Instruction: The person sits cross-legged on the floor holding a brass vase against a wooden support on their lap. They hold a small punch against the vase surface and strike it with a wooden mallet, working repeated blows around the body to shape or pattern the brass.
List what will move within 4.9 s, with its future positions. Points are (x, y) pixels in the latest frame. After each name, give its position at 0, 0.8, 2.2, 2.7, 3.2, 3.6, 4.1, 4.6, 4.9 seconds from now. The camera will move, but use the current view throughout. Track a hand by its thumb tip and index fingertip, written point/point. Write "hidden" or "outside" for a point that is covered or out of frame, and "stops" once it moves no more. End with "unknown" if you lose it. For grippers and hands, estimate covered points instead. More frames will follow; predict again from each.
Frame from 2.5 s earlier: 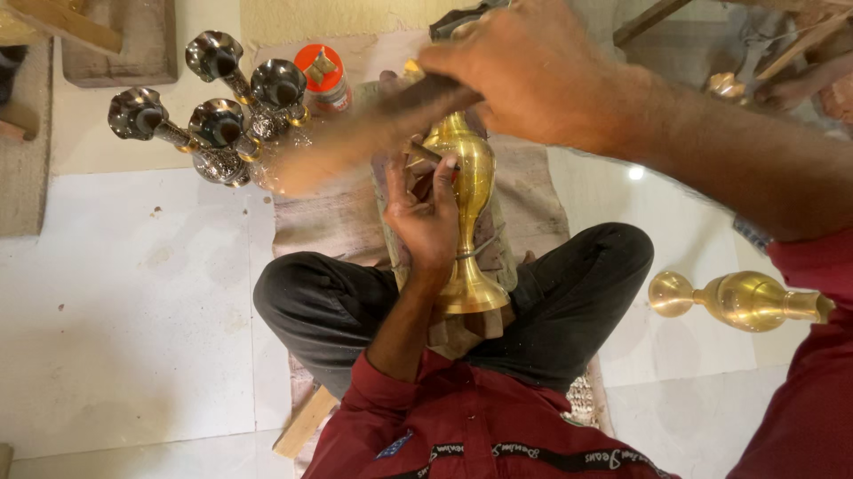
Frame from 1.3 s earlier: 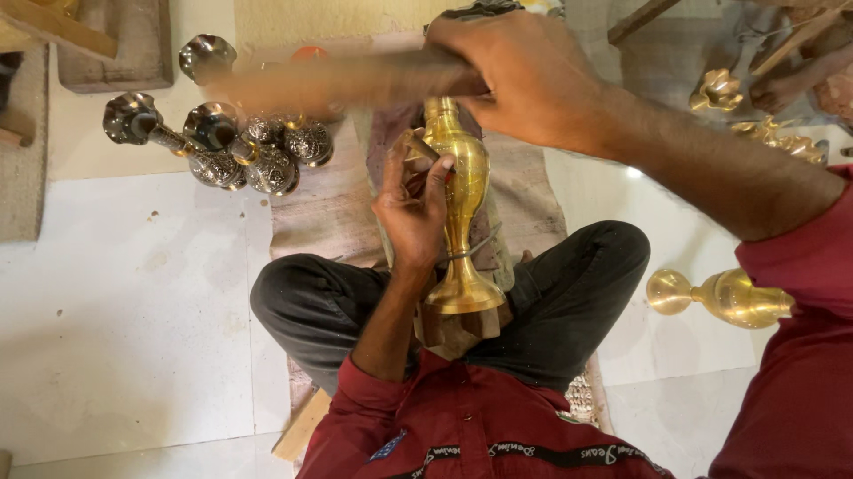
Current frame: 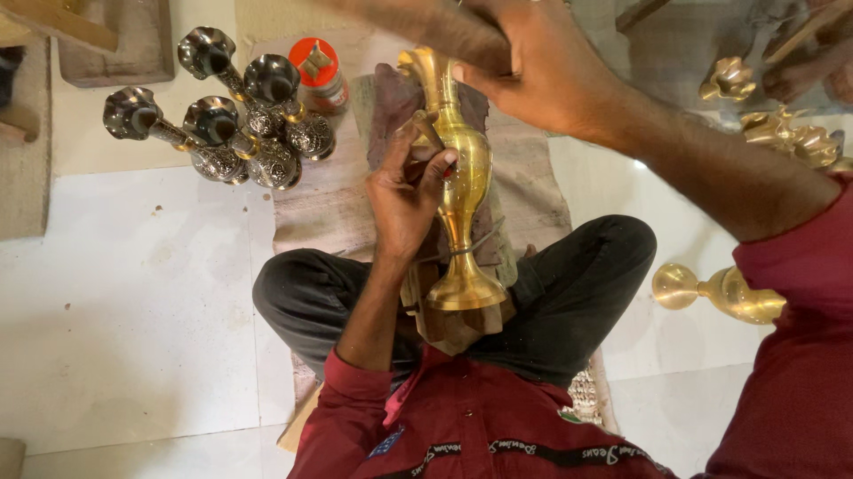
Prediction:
flat wooden mallet: (420, 20) (404, 28) (517, 146) (552, 144) (640, 73) (592, 105) (595, 109) (593, 120) (642, 101)
small metal punch: (431, 136) (436, 133) (460, 117) (488, 121) (493, 121) (497, 121) (502, 123) (503, 127) (506, 129)
left hand: (449, 156)/(426, 115) (452, 155)/(432, 111) (461, 140)/(467, 108) (480, 146)/(496, 115) (478, 146)/(497, 108) (481, 148)/(502, 113) (487, 156)/(514, 111) (490, 154)/(519, 116) (485, 154)/(520, 117)
right hand: (473, 80)/(461, 30) (471, 78)/(482, 30) (532, 196)/(542, 154) (582, 190)/(589, 135) (603, 154)/(619, 90) (610, 160)/(625, 102) (611, 163)/(627, 112) (608, 169)/(629, 117) (610, 173)/(646, 116)

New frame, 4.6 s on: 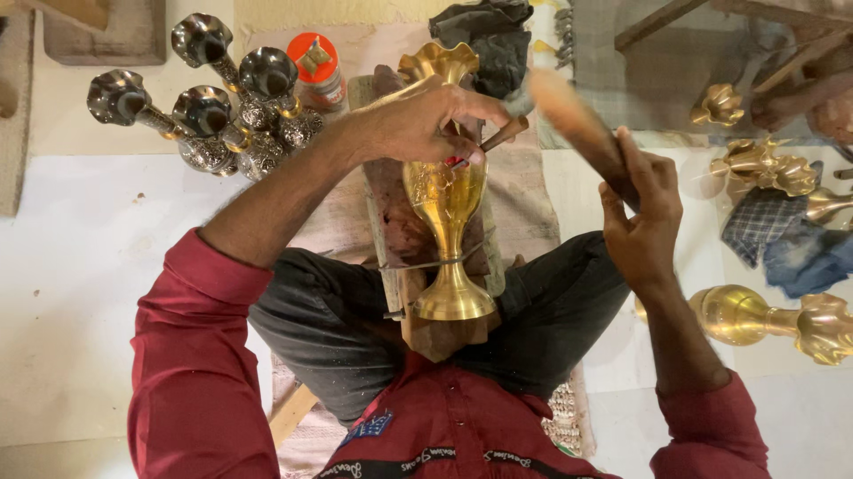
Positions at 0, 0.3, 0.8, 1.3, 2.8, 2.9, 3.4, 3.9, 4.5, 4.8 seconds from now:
flat wooden mallet: (588, 137) (637, 122) (653, 133) (694, 142) (548, 218) (561, 207) (571, 203) (562, 199) (553, 173) (580, 121)
small metal punch: (500, 138) (502, 140) (504, 144) (507, 144) (499, 115) (490, 107) (421, 71) (484, 120) (496, 121) (497, 121)
left hand: (485, 164)/(516, 129) (480, 163)/(516, 129) (482, 165)/(519, 139) (485, 165)/(525, 142) (477, 148)/(503, 123) (482, 139)/(508, 110) (424, 103)/(437, 51) (471, 154)/(500, 116) (482, 160)/(508, 123) (477, 157)/(506, 125)
right hand: (600, 186)/(623, 137) (601, 190)/(639, 137) (600, 199)/(640, 153) (606, 198)/(637, 182) (540, 269)/(561, 231) (550, 262)/(570, 224) (559, 254)/(576, 221) (555, 248)/(571, 216) (589, 213)/(585, 169) (603, 163)/(617, 114)

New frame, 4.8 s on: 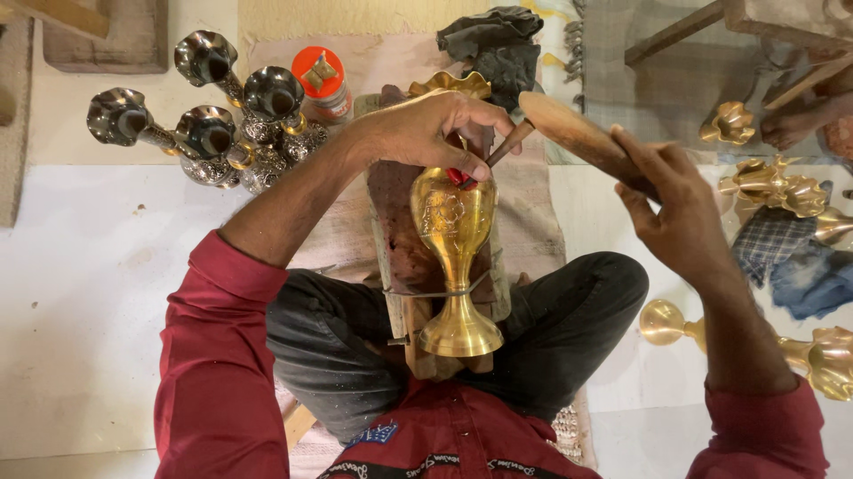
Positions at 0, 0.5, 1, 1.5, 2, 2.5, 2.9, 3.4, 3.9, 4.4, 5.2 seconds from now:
flat wooden mallet: (590, 144) (588, 144) (618, 144) (589, 145) (591, 141) (595, 136) (636, 126) (555, 211) (550, 160) (575, 64) (508, 99)
small metal punch: (507, 145) (503, 147) (504, 146) (506, 144) (506, 143) (506, 138) (502, 140) (456, 120) (459, 149) (458, 140) (453, 138)
left hand: (485, 181)/(515, 149) (481, 181)/(513, 147) (479, 178)/(510, 152) (479, 178)/(507, 155) (482, 177)/(510, 153) (485, 176)/(514, 150) (480, 172)/(507, 150) (453, 153)/(465, 113) (459, 171)/(468, 125) (462, 169)/(472, 123) (461, 167)/(465, 115)
right hand: (614, 188)/(629, 139) (618, 185)/(634, 138) (618, 184)/(636, 144) (615, 188)/(629, 142) (617, 186)/(626, 136) (617, 182)/(638, 123) (607, 184)/(637, 127) (558, 260)/(574, 214) (600, 191)/(584, 138) (578, 122)/(575, 46) (580, 126)/(546, 78)

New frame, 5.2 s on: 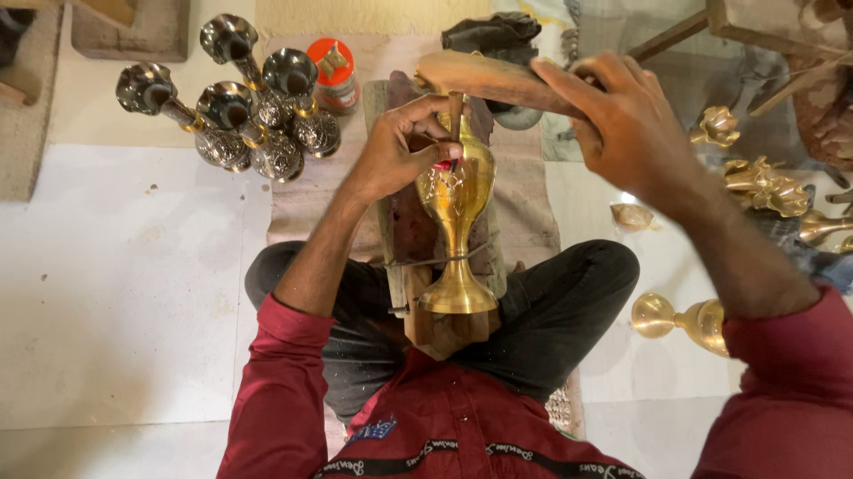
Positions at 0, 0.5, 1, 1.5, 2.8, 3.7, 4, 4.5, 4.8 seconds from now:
flat wooden mallet: (507, 84) (536, 186) (555, 202) (608, 216) (552, 178) (535, 145) (550, 50) (547, 45) (519, 104)
small metal punch: (454, 122) (501, 152) (508, 170) (509, 172) (486, 174) (444, 135) (443, 133) (447, 131) (417, 115)
left hand: (462, 150)/(466, 101) (486, 179)/(522, 146) (481, 185)/(521, 167) (476, 184)/(513, 166) (472, 184)/(501, 172) (454, 155)/(448, 111) (454, 155)/(448, 113) (455, 154)/(453, 108) (435, 138)/(422, 95)
right hand: (573, 111)/(541, 64) (555, 236)/(558, 189) (578, 245)/(584, 198) (589, 234)/(626, 198) (582, 226)/(608, 188) (578, 174)/(560, 129) (573, 110)/(560, 43) (543, 100)/(521, 31) (569, 148)/(548, 101)

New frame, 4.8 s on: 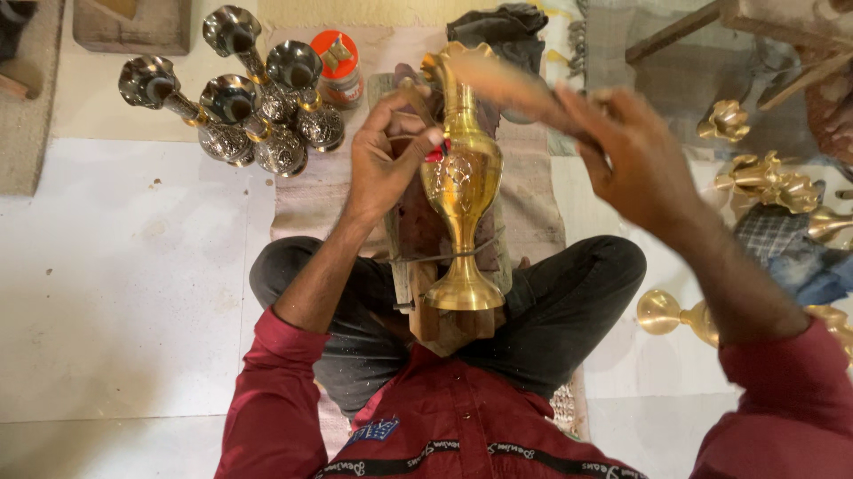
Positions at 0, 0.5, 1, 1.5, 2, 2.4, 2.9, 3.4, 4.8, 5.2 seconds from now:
flat wooden mallet: (526, 97) (539, 155) (538, 104) (595, 130) (557, 155) (531, 134) (528, 107) (558, 126) (537, 52) (537, 82)
small metal punch: (422, 109) (466, 149) (472, 149) (489, 156) (471, 137) (459, 140) (470, 144) (490, 142) (451, 135) (466, 131)
left hand: (441, 132)/(428, 88) (468, 169)/(473, 128) (466, 171)/(477, 128) (472, 181)/(497, 140) (469, 155)/(480, 133) (466, 163)/(461, 123) (472, 167)/(473, 123) (480, 172)/(494, 126) (464, 157)/(449, 111) (471, 152)/(464, 105)
right hand: (576, 143)/(557, 94) (581, 191)/(567, 150) (583, 147)/(580, 90) (591, 181)/(609, 131) (586, 203)/(590, 154) (581, 170)/(568, 126) (594, 132)/(577, 78) (599, 177)/(607, 129) (595, 109)/(577, 43) (621, 109)/(578, 66)

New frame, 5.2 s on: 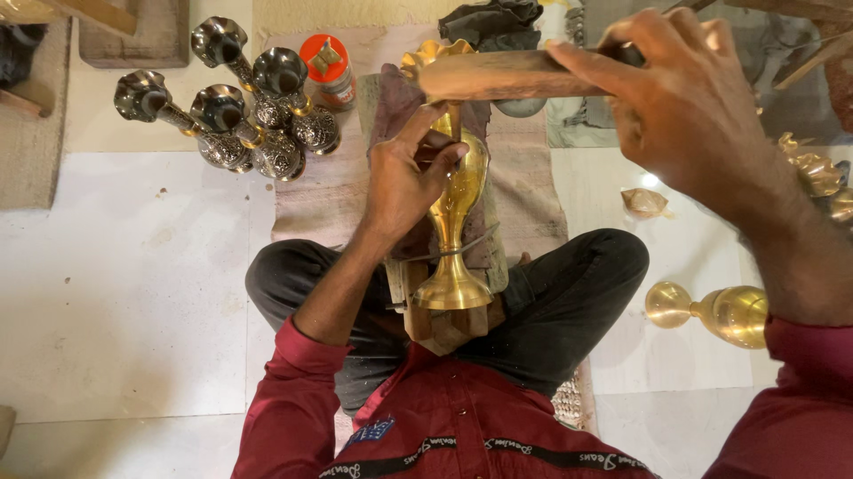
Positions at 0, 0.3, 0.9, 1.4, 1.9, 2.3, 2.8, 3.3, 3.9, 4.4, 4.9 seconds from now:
flat wooden mallet: (520, 75) (563, 75) (549, 125) (525, 103) (464, 82) (431, 40) (550, 22) (544, 167) (559, 192) (650, 179) (688, 187)
small metal punch: (454, 128) (467, 124) (433, 102) (422, 135) (428, 137) (424, 127) (448, 122) (502, 123) (514, 151) stops
left hand: (461, 149)/(450, 102) (472, 148)/(466, 95) (445, 125)/(425, 79) (442, 148)/(419, 128) (441, 149)/(412, 117) (444, 142)/(416, 113) (460, 139)/(445, 100) (483, 147)/(519, 116) (485, 164)/(521, 146) (486, 170)/(513, 156) (490, 165)/(526, 142)
right hand: (608, 98)/(560, 56) (605, 126)/(594, 64) (594, 173)/(577, 120) (606, 100)/(544, 81) (565, 65)/(485, 40) (569, 54)/(497, 14) (592, 77)/(571, 1) (564, 210)/(570, 165) (574, 234)/(584, 186) (597, 224)/(634, 185) (597, 227)/(636, 198)

